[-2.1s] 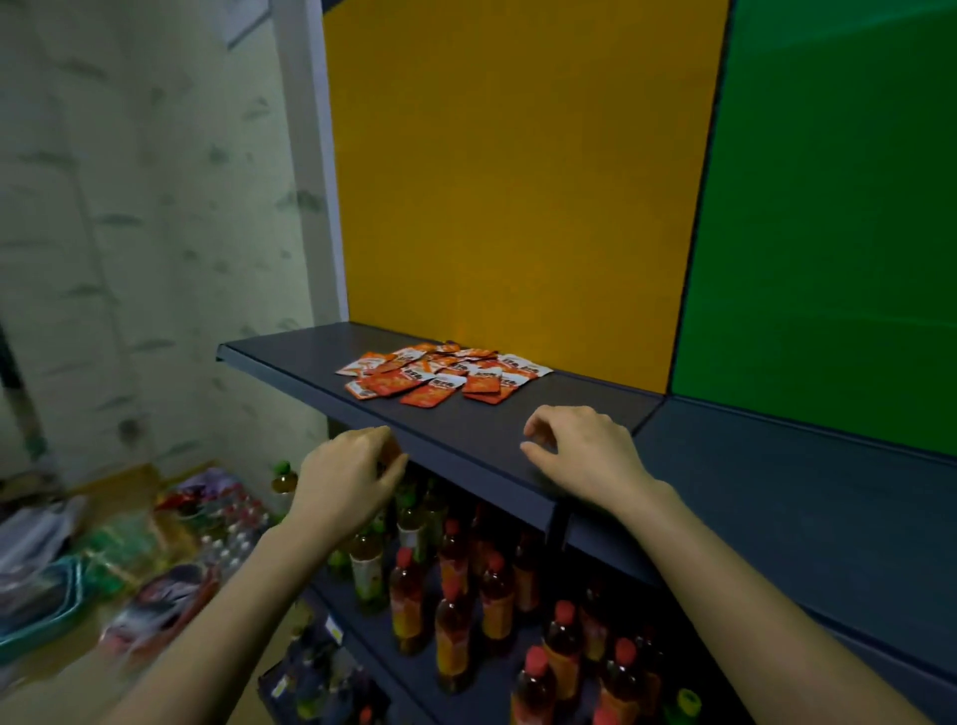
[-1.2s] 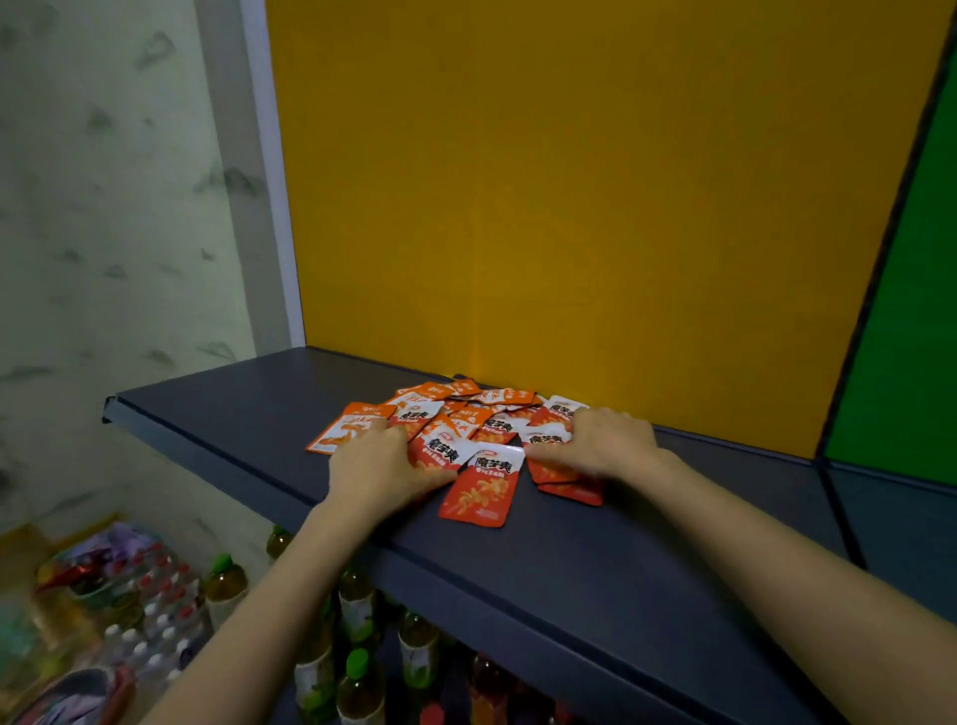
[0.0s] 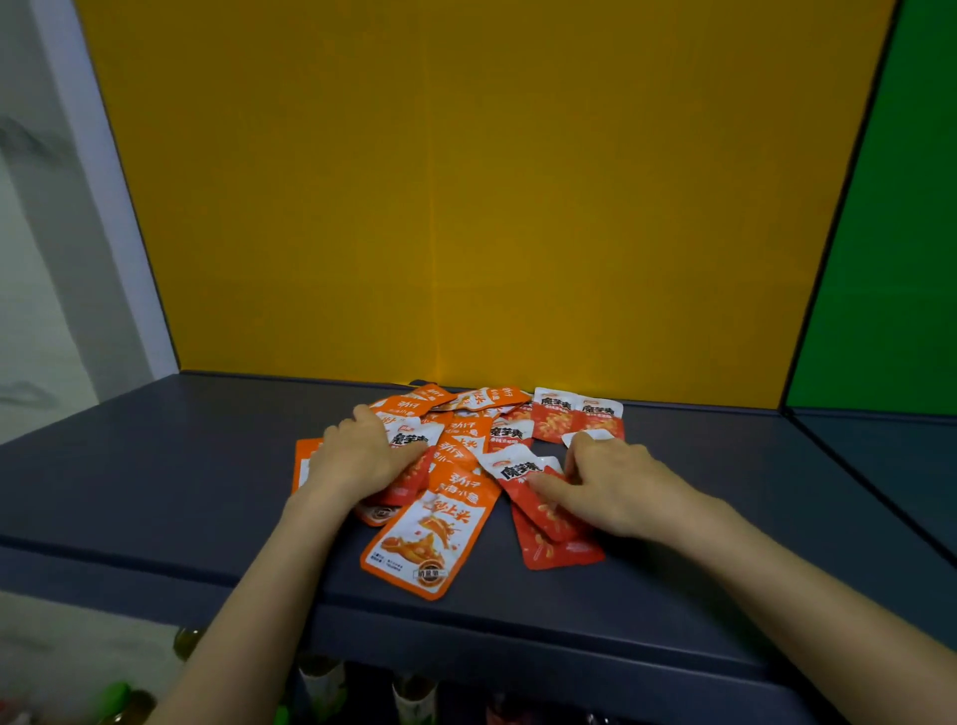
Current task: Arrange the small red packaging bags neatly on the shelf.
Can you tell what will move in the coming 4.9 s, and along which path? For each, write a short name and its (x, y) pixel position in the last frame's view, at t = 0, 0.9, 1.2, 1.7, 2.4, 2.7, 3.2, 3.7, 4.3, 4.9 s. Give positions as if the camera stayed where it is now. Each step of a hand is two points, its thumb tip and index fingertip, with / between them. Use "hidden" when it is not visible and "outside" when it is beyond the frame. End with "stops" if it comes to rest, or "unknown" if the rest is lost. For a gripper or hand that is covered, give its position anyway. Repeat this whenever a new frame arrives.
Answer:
small red snack packet: (556, 535) (589, 495) (808, 442) outside (886, 456) (888, 448) stops
small red snack packet: (532, 490) (593, 425) (851, 402) outside (896, 421) (933, 419) (956, 454) stops
small red snack packet: hidden (430, 383) (638, 382) (842, 410) (780, 421) (788, 424) (807, 428) (932, 430) outside outside
small red snack packet: (407, 460) (404, 388) (604, 383) (814, 405) (763, 419) (769, 422) (782, 426) (886, 436) (875, 475) (942, 529)
left hand: (425, 439)/(366, 416) (436, 361)/(416, 339) (646, 352)/(629, 328) (871, 383)/(838, 378) (800, 394)/(800, 396) (804, 398)/(811, 400) (828, 398)/(809, 400) (946, 402)/(937, 395) (949, 447)/(928, 447) outside
right hand: (526, 467)/(566, 459) (573, 458)/(583, 433) (808, 419)/(817, 404) outside (898, 426)/(912, 431) (942, 410)/(932, 423) outside (953, 400)/outside outside outside

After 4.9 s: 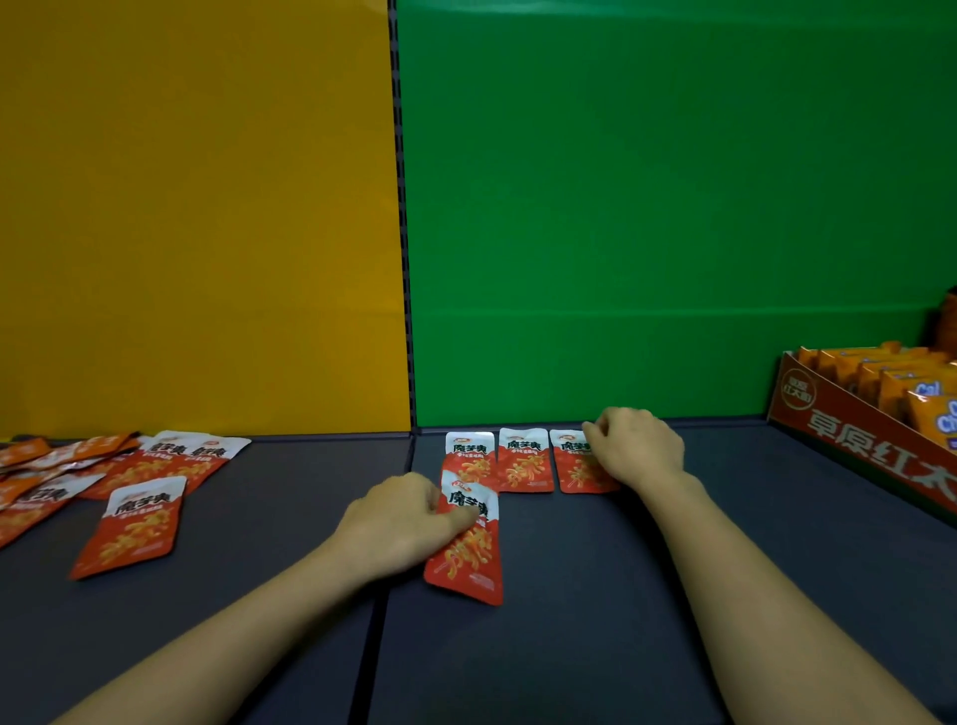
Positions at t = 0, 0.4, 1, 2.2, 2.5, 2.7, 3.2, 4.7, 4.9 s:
small red snack packet: (133, 526) (133, 526) (133, 526) (188, 468) (186, 468) (182, 471) (178, 471) (190, 476) (171, 455)
small red snack packet: (200, 460) (200, 460) (200, 460) (200, 460) (200, 460) (200, 460) (200, 460) (220, 423) (201, 405)
small red snack packet: (42, 505) (42, 505) hidden (24, 494) (41, 479) (68, 459) (108, 463) (125, 483) (118, 477)
left hand: (484, 502)/(431, 529) (467, 492)/(397, 519) (73, 484)/(62, 489) (42, 513)/outside (46, 499)/(6, 461) (75, 476)/(39, 455) (126, 461)/(74, 440) (156, 481)/(149, 462) (151, 467)/(158, 443)
right hand: (589, 414)/(602, 430) (539, 404)/(552, 414) (148, 491)/(210, 491) (174, 446)/(249, 441) (165, 456)/(241, 442) (167, 450)/(243, 439) (156, 457)/(244, 438) (170, 456)/(212, 447) (170, 421)/(189, 411)

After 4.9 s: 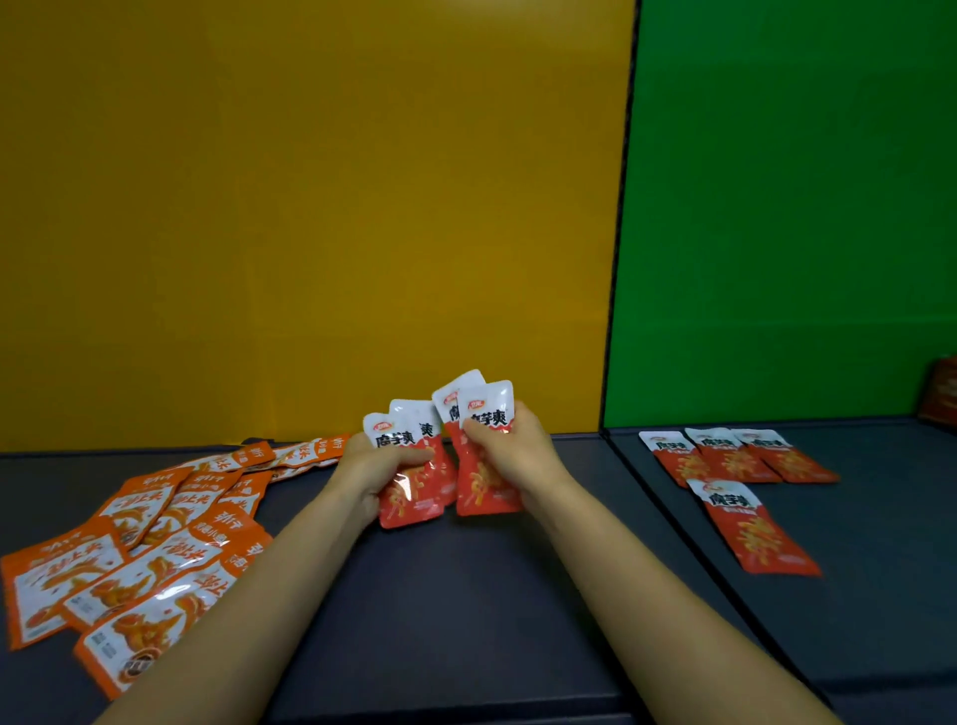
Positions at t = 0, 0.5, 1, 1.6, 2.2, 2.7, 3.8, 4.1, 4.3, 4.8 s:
small red snack packet: (487, 448) (908, 490) (877, 528) (870, 510) (903, 513) outside stops
small red snack packet: (459, 407) (781, 449) (774, 514) (780, 537) (776, 538) (782, 534) (772, 505) stops
small red snack packet: (425, 448) (625, 460) (697, 469) (688, 474) (688, 475) (688, 478) (837, 506) (859, 545) (896, 579) (838, 611)
small red snack packet: (401, 471) (620, 491) (715, 498) (713, 503) (712, 504) (711, 505) (865, 543) (873, 584) (803, 588) (793, 584)
small red snack packet: hidden hidden hidden hidden hidden hidden (868, 509) (875, 543) (816, 552) (804, 544)
left hand: (435, 461)/(426, 441) (628, 465)/(613, 439) (707, 471)/(682, 451) (696, 475)/(672, 459) (696, 479)/(676, 461) (694, 481)/(676, 462) (835, 508)/(792, 471) (840, 537)/(793, 504) (774, 546)/(733, 509) (755, 532)/(727, 512)
right hand: (461, 420)/(467, 412) (841, 456)/(843, 462) (841, 488)/(846, 502) (828, 491)/(852, 510) (851, 487)/(857, 489) (867, 586)/(806, 524) (881, 500)/(846, 534) (862, 517)/(942, 589) (884, 523)/(956, 601) (851, 556)/(867, 603)

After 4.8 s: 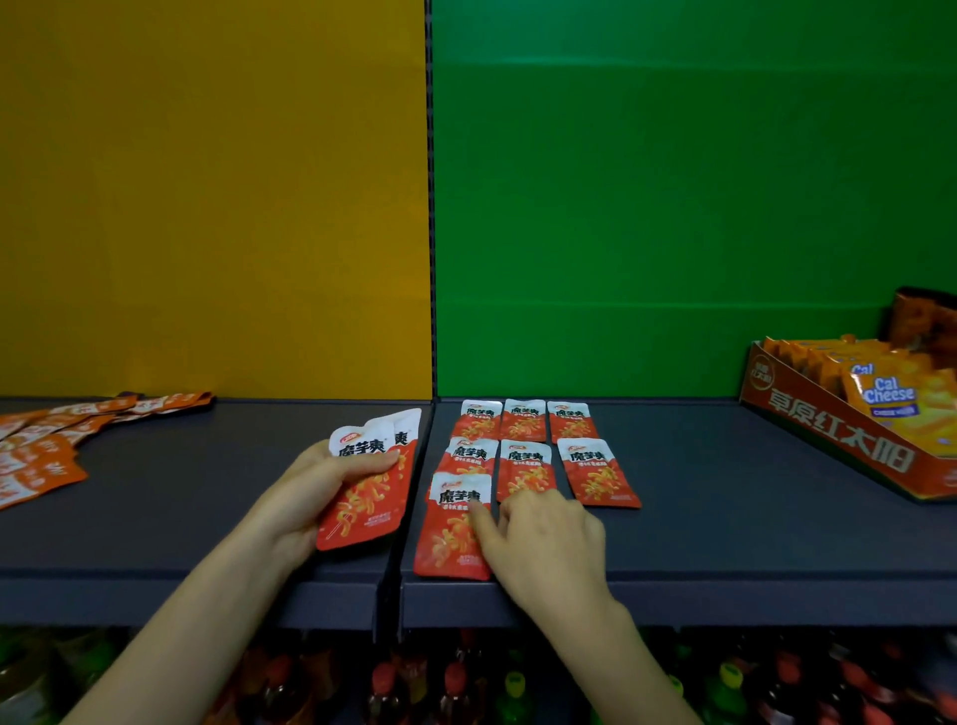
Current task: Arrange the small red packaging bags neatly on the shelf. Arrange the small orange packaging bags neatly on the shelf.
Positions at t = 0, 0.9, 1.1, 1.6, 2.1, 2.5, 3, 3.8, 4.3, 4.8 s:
small red snack packet: (360, 486) (531, 509) (537, 507) (540, 522) stops
small red snack packet: (395, 460) (615, 517) (611, 519) stops
small orange snack packet: hidden hidden hidden hidden outside outside outside (40, 455) (54, 451) (49, 445)
left hand: (404, 459)/(399, 446) (534, 483)/(521, 453) (539, 477)/(519, 442) (548, 489)/(518, 463) (283, 465)/(281, 452) outside outside outside (6, 427)/(8, 436) outside
right hand: (468, 480)/(500, 524) (631, 482)/(667, 538) (630, 486)/(664, 531) (625, 488)/(658, 531) (373, 462)/(369, 470) (23, 514)/(53, 515) outside/(73, 458) (11, 436)/(103, 420) (20, 440)/(106, 427) (25, 430)/(111, 421)

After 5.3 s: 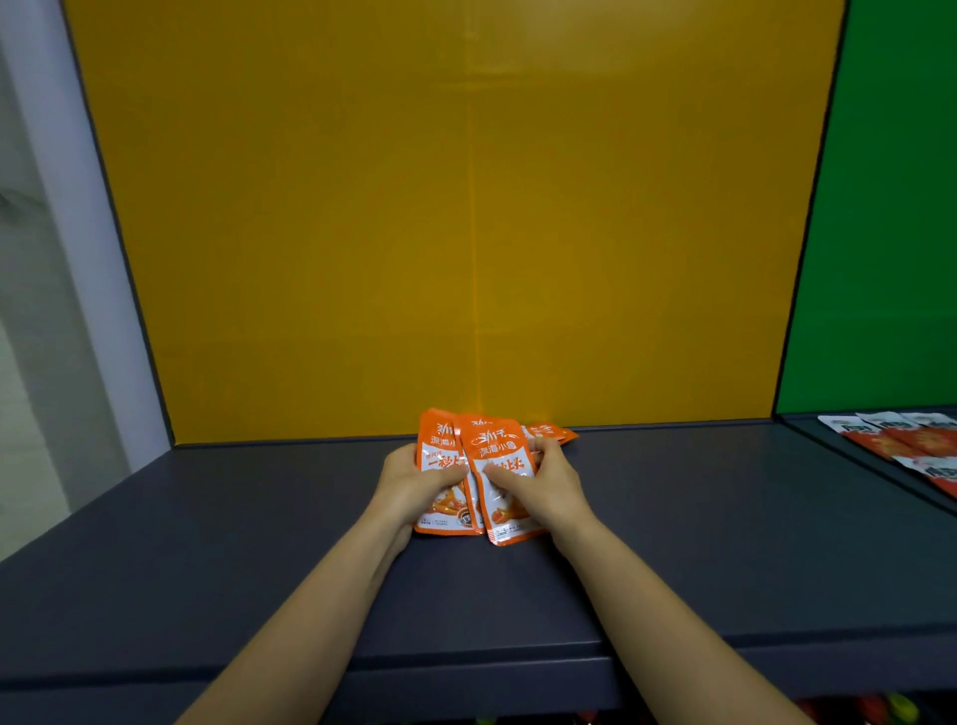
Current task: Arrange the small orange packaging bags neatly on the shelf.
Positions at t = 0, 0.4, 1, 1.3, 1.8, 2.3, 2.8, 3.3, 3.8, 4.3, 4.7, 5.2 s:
small orange snack packet: (504, 478) (597, 477) outside outside outside outside outside outside outside stops
small orange snack packet: (474, 471) (564, 464) outside outside outside outside outside stops
small orange snack packet: (444, 478) (518, 472) outside outside outside outside outside outside outside outside outside outside
small orange snack packet: (431, 445) (495, 462) outside outside hidden hidden hidden hidden outside outside outside outside
left hand: (469, 468)/(461, 455) (546, 452)/(539, 437) outside outside outside outside outside outside outside outside outside outside
right hand: (481, 463)/(514, 443) (574, 458)/(573, 457) outside outside outside outside outside outside outside outside outside outside

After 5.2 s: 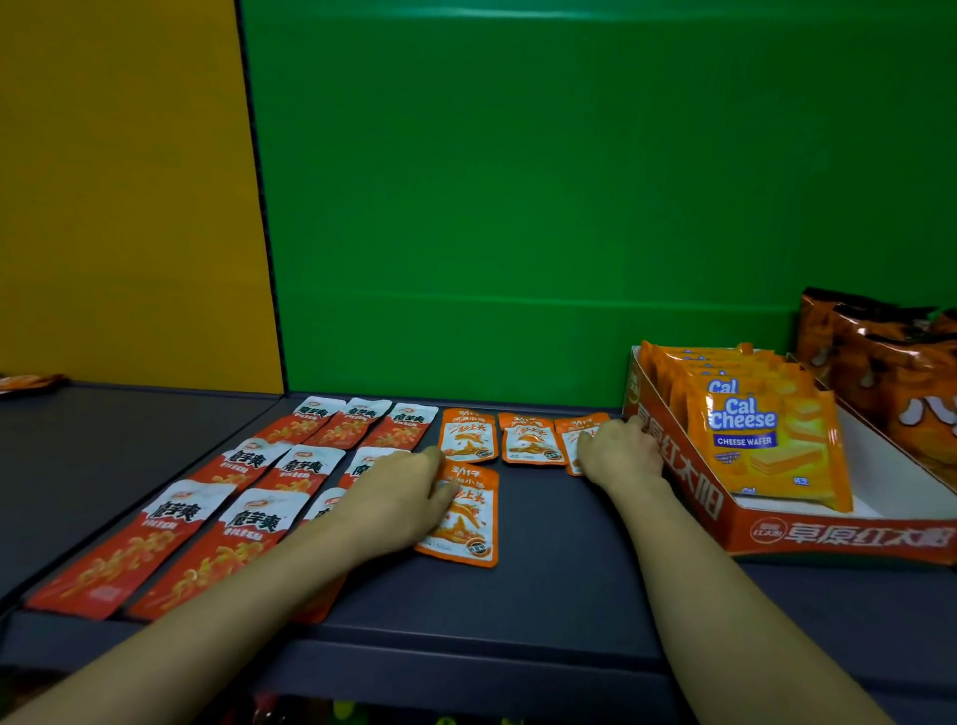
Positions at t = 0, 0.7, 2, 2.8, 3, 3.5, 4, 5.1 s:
bunch of small orange snack packets: (30, 384) (30, 384) outside outside outside (60, 403) (58, 407) (78, 452)
left hand: (463, 471)/(446, 456) (213, 420)/(217, 429) outside outside outside outside outside outside
right hand: (590, 429)/(620, 422) (353, 401)/(359, 400) outside outside outside outside outside/(32, 378) outside

